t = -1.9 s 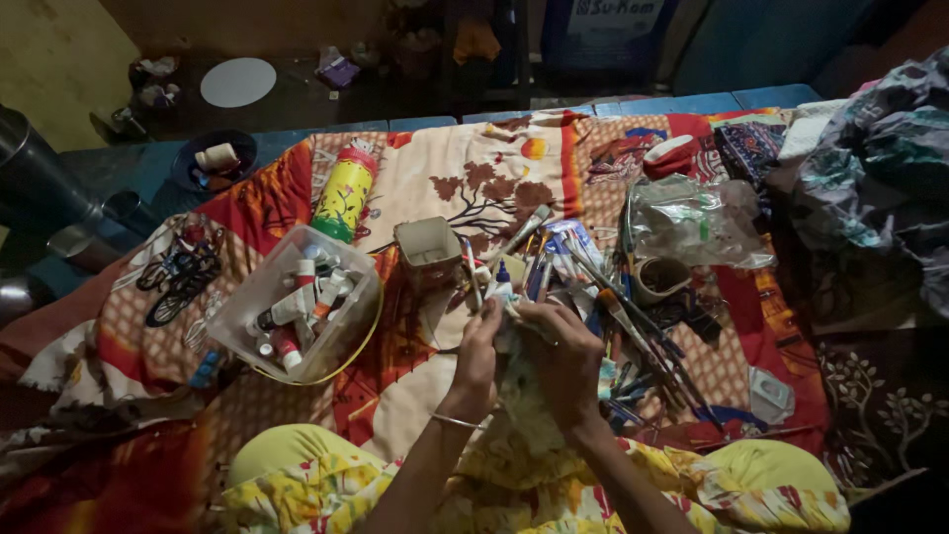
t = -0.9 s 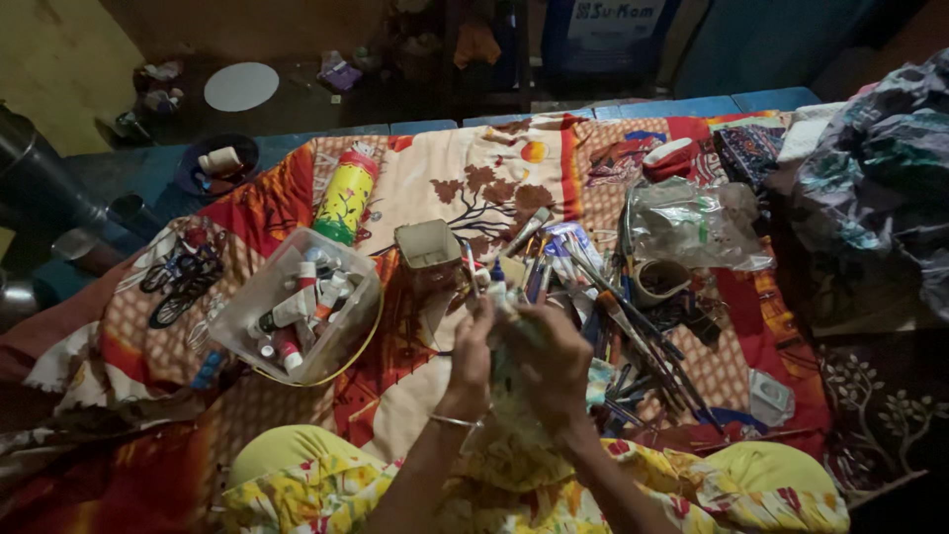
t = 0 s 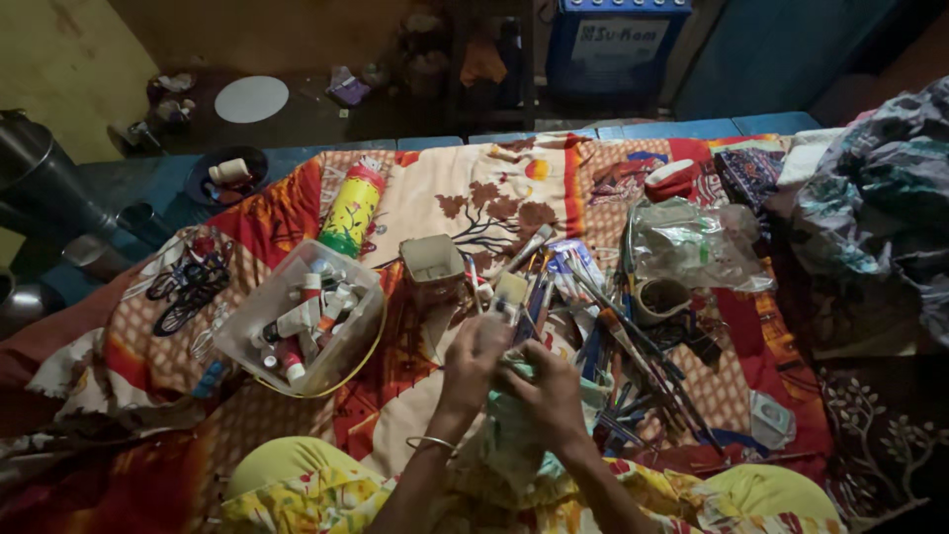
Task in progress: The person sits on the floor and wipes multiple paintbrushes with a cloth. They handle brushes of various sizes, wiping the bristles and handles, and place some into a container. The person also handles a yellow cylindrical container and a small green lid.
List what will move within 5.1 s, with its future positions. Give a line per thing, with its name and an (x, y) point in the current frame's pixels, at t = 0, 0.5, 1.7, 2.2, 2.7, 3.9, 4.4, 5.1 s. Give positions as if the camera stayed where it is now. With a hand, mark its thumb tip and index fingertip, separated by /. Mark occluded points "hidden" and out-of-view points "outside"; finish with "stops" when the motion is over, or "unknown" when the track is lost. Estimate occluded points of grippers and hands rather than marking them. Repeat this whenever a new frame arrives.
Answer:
teal and white cloth: (519, 423) (524, 405) (501, 416) (513, 404) (520, 390) (554, 367) (556, 368) (542, 443)
small white glue bottle with blue cap: (498, 313) (488, 317) (470, 335) (439, 349) (411, 361) stops
thin white paintbrush with blue tip: (474, 285) (474, 285) (474, 285) (474, 285) (472, 276) hidden (525, 342) (578, 323)
left hand: (502, 330)/(498, 315) (484, 361)/(498, 308) (474, 341)/(472, 346) (406, 348)/(397, 349) (482, 326)/(470, 327) (514, 389)/(515, 350) (511, 359)/(518, 352) (492, 322)/(519, 340)
right hand: (501, 373)/(508, 362) (510, 353)/(511, 323) (527, 365)/(531, 359) (571, 363)/(554, 368) (572, 373)/(540, 380) (573, 309)/(563, 310) (581, 319)/(568, 312) (571, 323)/(552, 331)

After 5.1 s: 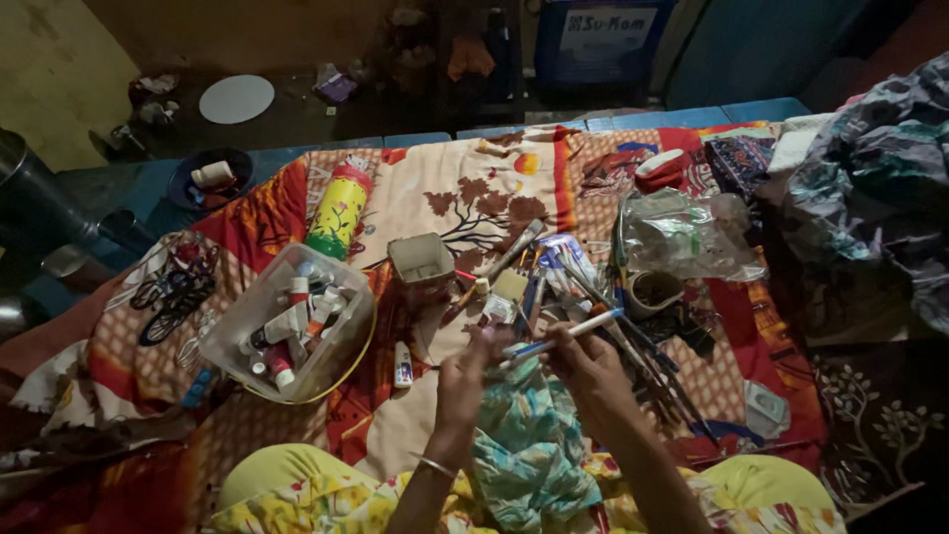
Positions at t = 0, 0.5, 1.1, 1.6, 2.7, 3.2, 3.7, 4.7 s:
teal and white cloth: (529, 442) (529, 442) (529, 442) (529, 442) (529, 442) (521, 429) (511, 421) (528, 407)
thin white paintbrush with blue tip: (564, 334) (537, 353) (530, 363) (526, 362) (494, 362) (470, 354) hidden hidden
left hand: (482, 327)/(510, 344) (415, 322)/(478, 301) (408, 327)/(482, 308) (406, 329)/(480, 314) (486, 354)/(507, 360) (463, 364)/(478, 378) (514, 385)/(507, 400) (426, 362)/(411, 367)
right hand: (562, 326)/(543, 333) (514, 367)/(507, 364) (510, 378)/(501, 367) (504, 379)/(499, 369) (496, 384)/(491, 399) (533, 399)/(540, 390) (537, 367)/(531, 358) (584, 370)/(577, 355)

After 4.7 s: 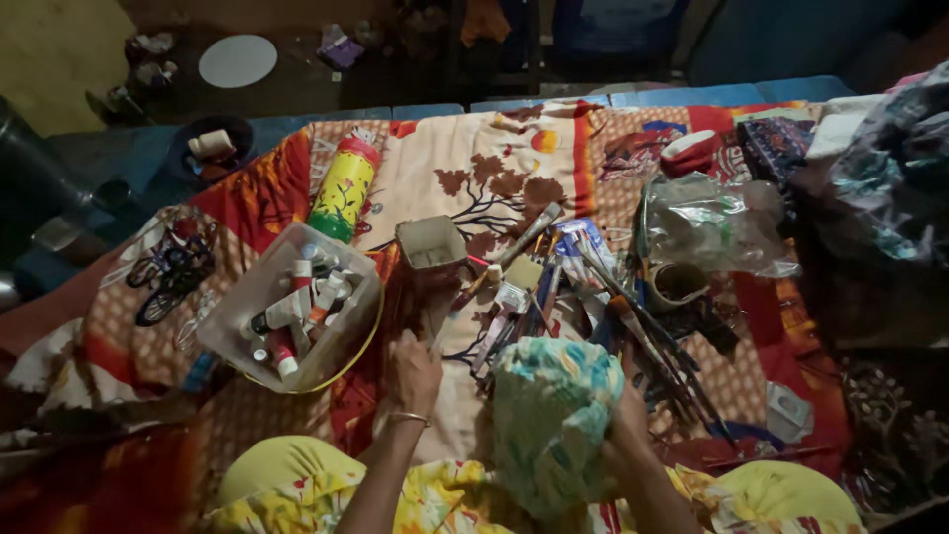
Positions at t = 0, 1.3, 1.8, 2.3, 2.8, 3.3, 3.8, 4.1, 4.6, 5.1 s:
teal and white cloth: (553, 415) (551, 405) (538, 381) (531, 368) (531, 376) (526, 376) (518, 401) (539, 385) (536, 398) (536, 396)
large flat paintbrush with wooden handle: (512, 252) (537, 269) (554, 299) (561, 340) (553, 350) (553, 322) (536, 307) (549, 301) (552, 313) (554, 310)
left hand: (438, 349)/(422, 353) (504, 316)/(503, 326) (526, 361)/(519, 326) (525, 410)/(522, 374) (511, 400)/(516, 391) (508, 374)/(522, 387) (505, 379)/(501, 362) (508, 370)/(512, 371) (503, 375)/(499, 346) (488, 383)/(487, 349)
right hand: (607, 367)/(600, 351) (593, 377)/(574, 368) (556, 355)/(548, 333) (566, 332)/(545, 340) (543, 345)/(541, 332) (563, 324)/(538, 326) (522, 371)/(526, 360) (557, 334)/(565, 314) (531, 355)/(528, 328) (546, 346)/(529, 319)

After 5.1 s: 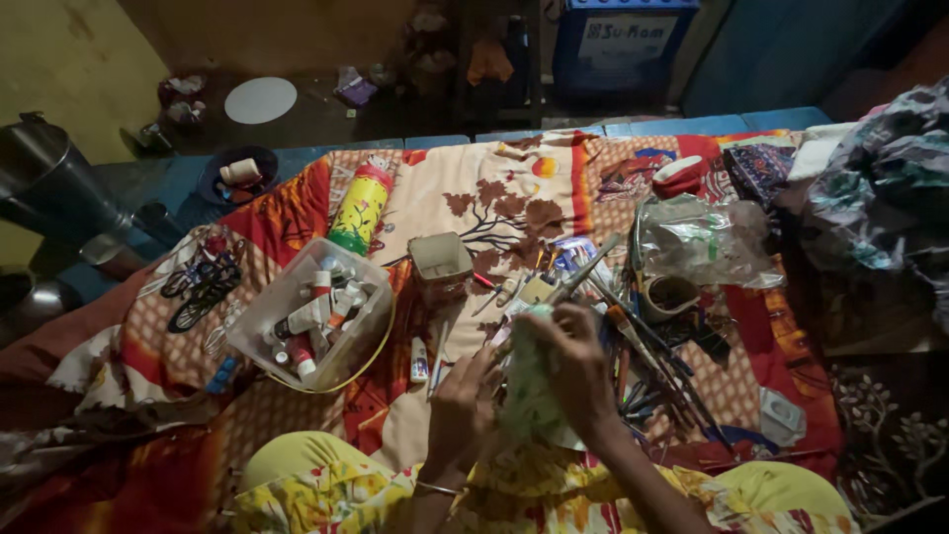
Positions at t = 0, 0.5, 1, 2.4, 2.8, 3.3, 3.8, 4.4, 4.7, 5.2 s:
teal and white cloth: (534, 378) (542, 379) (536, 380) (554, 380) (544, 380) (549, 373) (564, 367) (549, 375) stops
large flat paintbrush with wooden handle: (549, 304) (545, 308) (535, 317) (529, 346) (510, 351) (501, 374) (511, 374) (507, 368) (507, 378) (499, 384)
left hand: (491, 374)/(490, 343) (490, 369)/(489, 351) (484, 364)/(486, 358) (511, 390)/(503, 397) (513, 362)/(512, 324) (517, 368)/(516, 339) (516, 390)/(519, 368) (515, 359)/(517, 333) (517, 369)/(533, 344) (503, 368)/(516, 353)
right hand: (543, 341)/(528, 316) (561, 329)/(551, 298) (554, 339)/(541, 304) (566, 340)/(553, 311) (564, 331)/(585, 306) (561, 328)/(553, 303) (601, 309)/(594, 283) (557, 345)/(563, 322) (561, 325)/(562, 306) (552, 329)/(545, 307)

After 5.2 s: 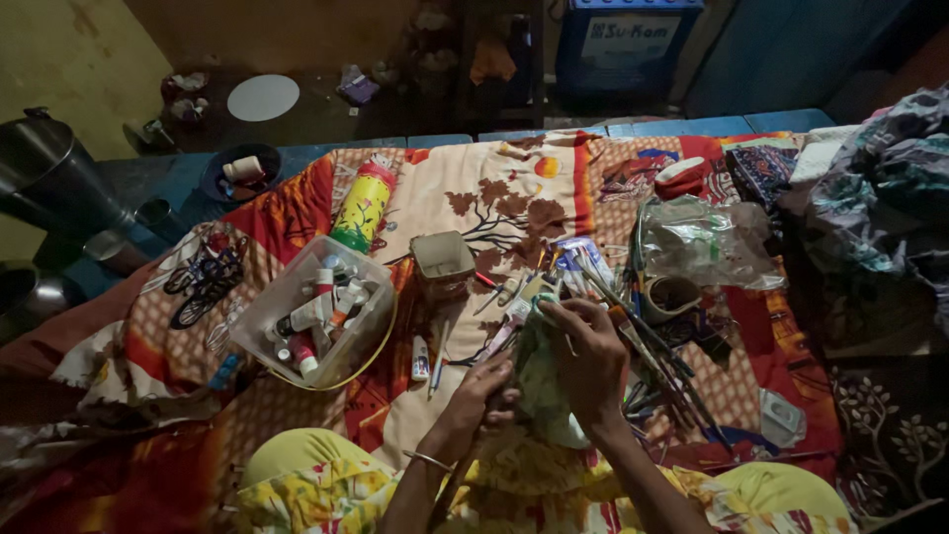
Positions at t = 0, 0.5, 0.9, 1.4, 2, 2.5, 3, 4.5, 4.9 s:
teal and white cloth: (543, 374) (554, 380) (547, 386) (542, 374) (543, 374) (525, 368) (519, 376) (526, 374) (527, 378)
large flat paintbrush with wooden handle: (500, 383) (499, 391) (493, 396) (502, 352) (507, 357) (481, 368) (487, 373) (479, 372) (478, 374)
left hand: (503, 366)/(516, 352) (507, 364)/(521, 366) (504, 360)/(521, 347) (514, 333)/(515, 320) (522, 352)/(524, 325) (493, 365)/(496, 349) (502, 374)/(499, 348) (494, 366)/(489, 336) (494, 367)/(490, 331)
right hand: (553, 328)/(547, 306) (568, 335)/(576, 283) (549, 344)/(540, 303) (551, 335)/(563, 300) (559, 328)/(560, 297) (531, 373)/(520, 343) (526, 361)/(520, 333) (538, 341)/(525, 311) (538, 333)/(527, 307)

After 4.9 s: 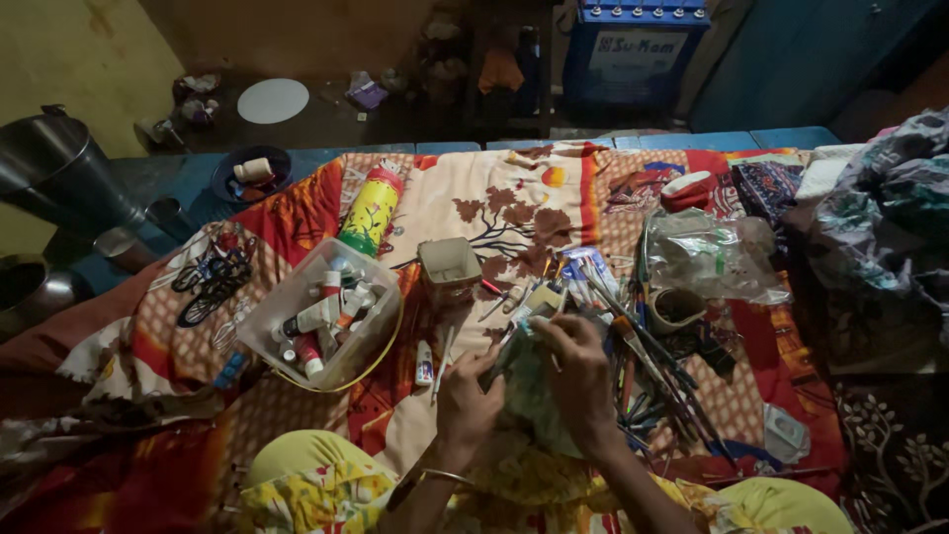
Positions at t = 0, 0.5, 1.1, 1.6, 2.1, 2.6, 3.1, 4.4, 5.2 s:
teal and white cloth: (534, 389) (548, 393) (541, 391) (550, 389) (551, 396) (560, 378) (554, 386) (563, 402) (563, 402)
large flat paintbrush with wooden handle: (485, 383) (486, 387) (488, 391) (483, 388) (495, 391) (477, 385) (480, 394) (485, 378) (501, 363)
left hand: (501, 376)/(497, 340) (506, 379)/(498, 352) (515, 374)/(505, 351) (514, 374)/(503, 352) (525, 376)/(510, 355) (496, 378)/(488, 360) (512, 379)/(501, 358) (428, 279)/(442, 294) (465, 298)/(474, 293)
right hand: (546, 344)/(536, 317) (566, 339)/(560, 311) (551, 353)/(542, 323) (576, 335)/(570, 307) (570, 339)/(561, 330) (602, 324)/(589, 314) (583, 351)/(569, 317) (513, 412)/(508, 432) (531, 406)/(520, 416)

